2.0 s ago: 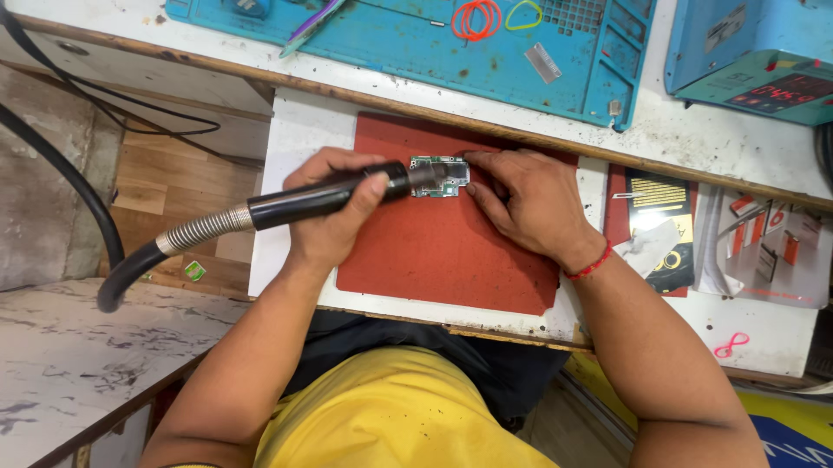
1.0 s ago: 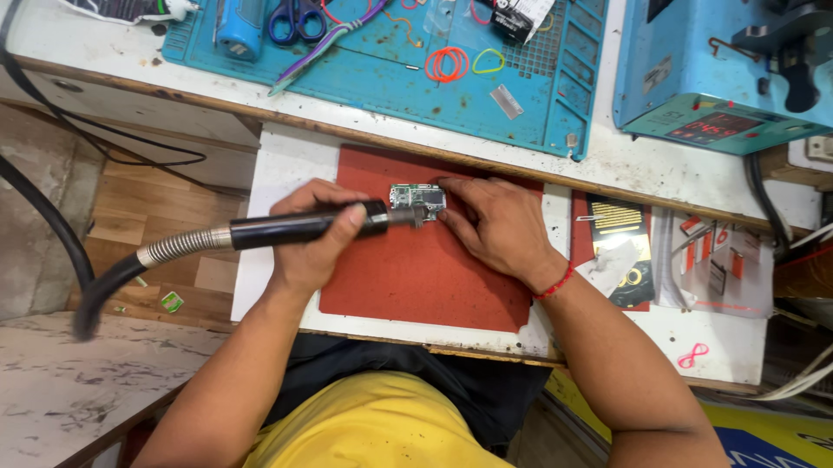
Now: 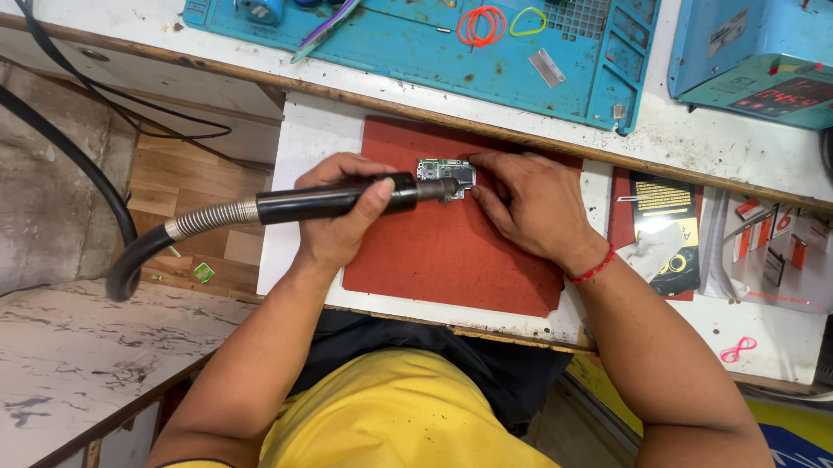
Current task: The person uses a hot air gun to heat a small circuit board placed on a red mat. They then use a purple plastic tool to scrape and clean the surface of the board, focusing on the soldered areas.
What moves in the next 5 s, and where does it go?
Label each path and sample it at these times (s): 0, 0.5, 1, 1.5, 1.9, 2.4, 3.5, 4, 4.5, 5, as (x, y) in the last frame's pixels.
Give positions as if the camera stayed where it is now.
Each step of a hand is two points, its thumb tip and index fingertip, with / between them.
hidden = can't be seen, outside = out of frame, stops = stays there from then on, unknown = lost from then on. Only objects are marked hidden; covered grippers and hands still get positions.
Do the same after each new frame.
left hand: (389, 184)/(385, 175) (396, 193)/(389, 183) (378, 176)/(373, 172) (375, 175)/(369, 169) (383, 181)/(378, 174) (378, 174)/(370, 165) (391, 189)/(382, 178) (383, 181)/(375, 171) (377, 176)/(370, 166) (384, 183)/(377, 174)

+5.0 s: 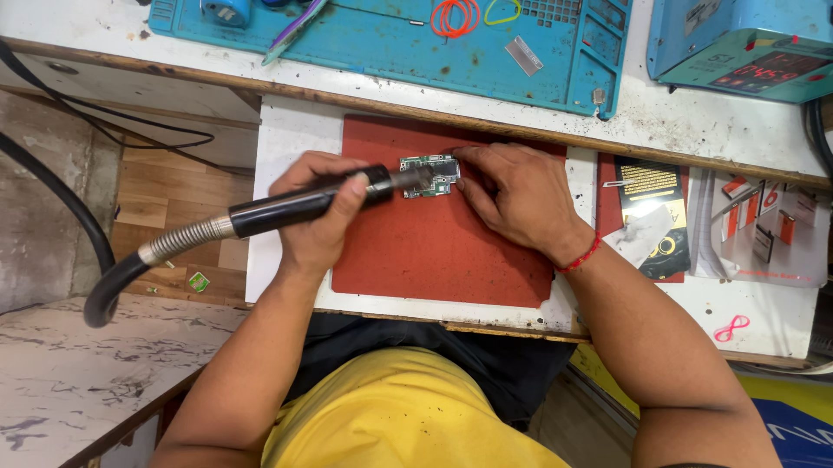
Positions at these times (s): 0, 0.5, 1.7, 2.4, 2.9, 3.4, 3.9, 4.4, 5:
black hot air gun: (310, 204) (305, 205) (315, 210) (301, 207) (311, 211) (317, 211) (354, 235) (1, 9) outside
left hand: (362, 181)/(355, 172) (358, 180)/(353, 170) (367, 191)/(359, 179) (353, 179)/(346, 169) (366, 187)/(358, 178) (375, 193)/(365, 182) (389, 236)/(376, 196) outside outside
right hand: (460, 181)/(456, 153) (459, 180)/(456, 151) (459, 181)/(456, 153) (458, 183)/(455, 154) (458, 182)/(455, 153) (460, 182)/(456, 154) (426, 233)/(405, 181) (487, 214)/(521, 171) (503, 267)/(513, 258)

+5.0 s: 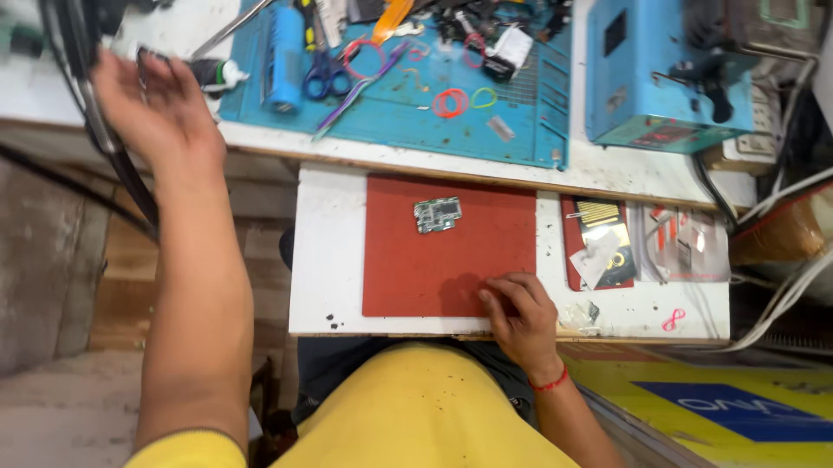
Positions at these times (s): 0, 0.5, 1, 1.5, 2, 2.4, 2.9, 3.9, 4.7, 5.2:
small green circuit board: (437, 214) (437, 214) (437, 214) (437, 214) (437, 214) (429, 225) (430, 217) (441, 221) (432, 233) (432, 227)
purple plastic toothbrush: (361, 90) (337, 99) (473, 271) (423, 295) (423, 263) (431, 260) (440, 234) (461, 240) (457, 234) (428, 247)
left hand: (99, 63)/(124, 65) (324, 134)/(315, 126) (460, 314)/(463, 293) (407, 273)/(410, 255) (412, 251)/(406, 233) (412, 250)/(414, 218) (416, 245)/(410, 210) (430, 245)/(432, 210) (419, 251)/(426, 203) (417, 250)/(421, 210)
right hand: (484, 293)/(491, 285) (475, 306)/(482, 302) (481, 276)/(475, 256) (447, 310)/(439, 290) (465, 310)/(445, 261) (465, 298)/(449, 254) (472, 268)/(450, 229) (475, 279)/(461, 238) (466, 279)/(449, 239) (459, 275)/(441, 236)

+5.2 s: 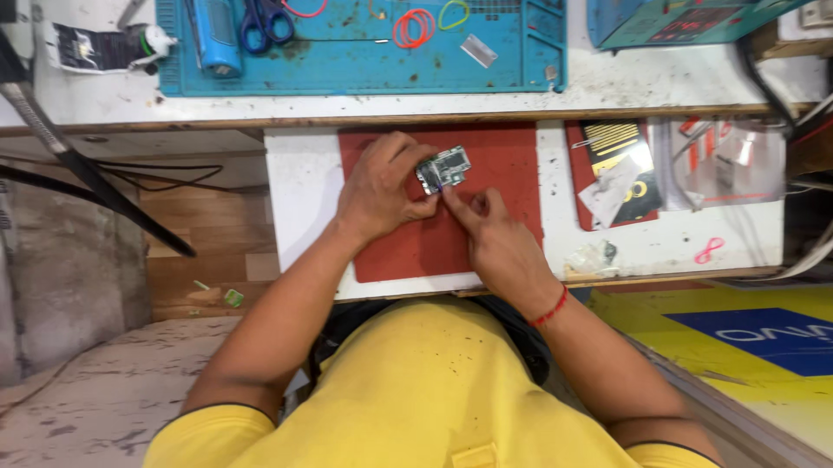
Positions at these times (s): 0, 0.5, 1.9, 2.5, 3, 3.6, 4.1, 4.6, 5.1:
small green circuit board: (444, 169) (450, 165) (488, 163) (477, 168) (450, 170) (447, 166) (449, 168) (441, 167) (463, 169)
purple plastic toothbrush: (444, 190) (446, 181) (461, 190) (478, 159) (466, 166) (467, 182) (474, 160) (467, 157) (458, 177)
right hand: (482, 217)/(455, 178) (484, 220)/(457, 177) (490, 223)/(468, 176) (495, 216)/(474, 170) (489, 216)/(463, 176) (496, 224)/(469, 179) (495, 215)/(471, 174) (486, 210)/(461, 169) (479, 212)/(458, 169)

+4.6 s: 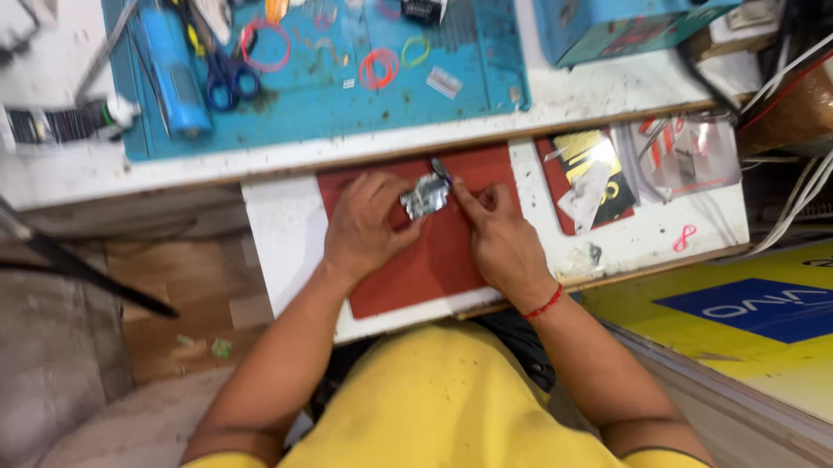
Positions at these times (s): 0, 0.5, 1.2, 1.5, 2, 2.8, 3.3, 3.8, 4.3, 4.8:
purple plastic toothbrush: (449, 181) (443, 201) (443, 206) (436, 204) (440, 214) (453, 177) (451, 175) (448, 194) (449, 204) (458, 188)

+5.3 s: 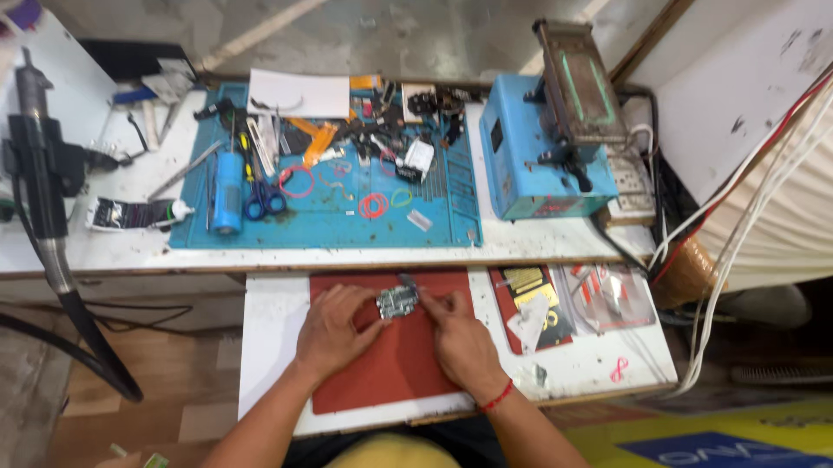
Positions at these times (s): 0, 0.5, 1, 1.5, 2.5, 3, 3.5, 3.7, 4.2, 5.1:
purple plastic toothbrush: (418, 291) (416, 288) (419, 296) (423, 303) (419, 304) (432, 325) (415, 302) (426, 308) (416, 323) (403, 325)
left hand: (386, 323)/(374, 294) (385, 326)/(373, 297) (393, 327)/(381, 297) (395, 327)/(384, 299) outside/(560, 464) outside/(548, 461) outside/(590, 462) (509, 442)/(505, 394) (401, 332)/(391, 301) (396, 332)/(382, 301)
right hand: (438, 329)/(415, 300) (436, 331)/(411, 300) (437, 334)/(416, 305) (444, 342)/(420, 311) (443, 337)/(419, 309) (468, 352)/(438, 324) (446, 337)/(422, 306) (453, 351)/(430, 306) (451, 350)/(427, 316) (441, 348)/(415, 313)

